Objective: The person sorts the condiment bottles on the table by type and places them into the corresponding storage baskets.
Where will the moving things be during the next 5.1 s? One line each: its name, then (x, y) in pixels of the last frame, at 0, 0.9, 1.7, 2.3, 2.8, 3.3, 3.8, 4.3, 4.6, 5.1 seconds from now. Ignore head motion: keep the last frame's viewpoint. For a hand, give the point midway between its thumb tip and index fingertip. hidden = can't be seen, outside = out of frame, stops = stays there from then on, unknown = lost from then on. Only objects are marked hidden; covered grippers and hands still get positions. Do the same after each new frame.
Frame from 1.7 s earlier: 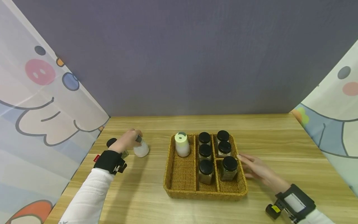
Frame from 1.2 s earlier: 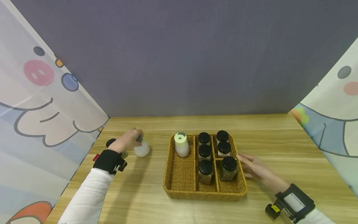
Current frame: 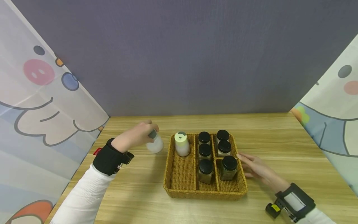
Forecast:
white shaker with gray-blue lid: (154, 142) (170, 146) (178, 155) (179, 158) (180, 159) (180, 159) stops
left hand: (154, 139) (170, 145) (181, 156) (182, 160) (183, 160) stops

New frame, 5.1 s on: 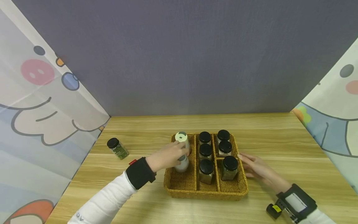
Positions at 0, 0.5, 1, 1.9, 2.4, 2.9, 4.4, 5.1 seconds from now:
left hand: (184, 163) (183, 157) (163, 144) (143, 143) (132, 141) (124, 141) (115, 146) (117, 142)

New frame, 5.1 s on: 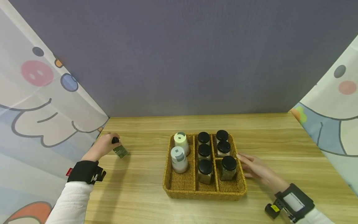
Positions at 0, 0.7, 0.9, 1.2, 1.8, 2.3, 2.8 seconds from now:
black-lidded jar of green herbs: (119, 148) (132, 145) (137, 144) (143, 143) (156, 136) (164, 134) (177, 134)
left hand: (116, 143) (130, 140) (134, 139) (142, 137) (157, 132) (167, 129) (179, 129)

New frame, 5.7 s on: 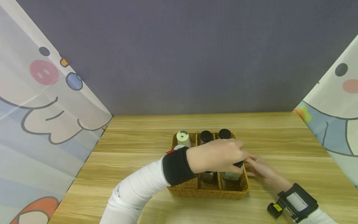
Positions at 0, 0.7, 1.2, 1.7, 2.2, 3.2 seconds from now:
black-lidded jar of green herbs: (233, 172) (238, 181) (237, 185) (237, 188) hidden hidden
left hand: (248, 169) (250, 182) (249, 186) (250, 188) (248, 191) unknown

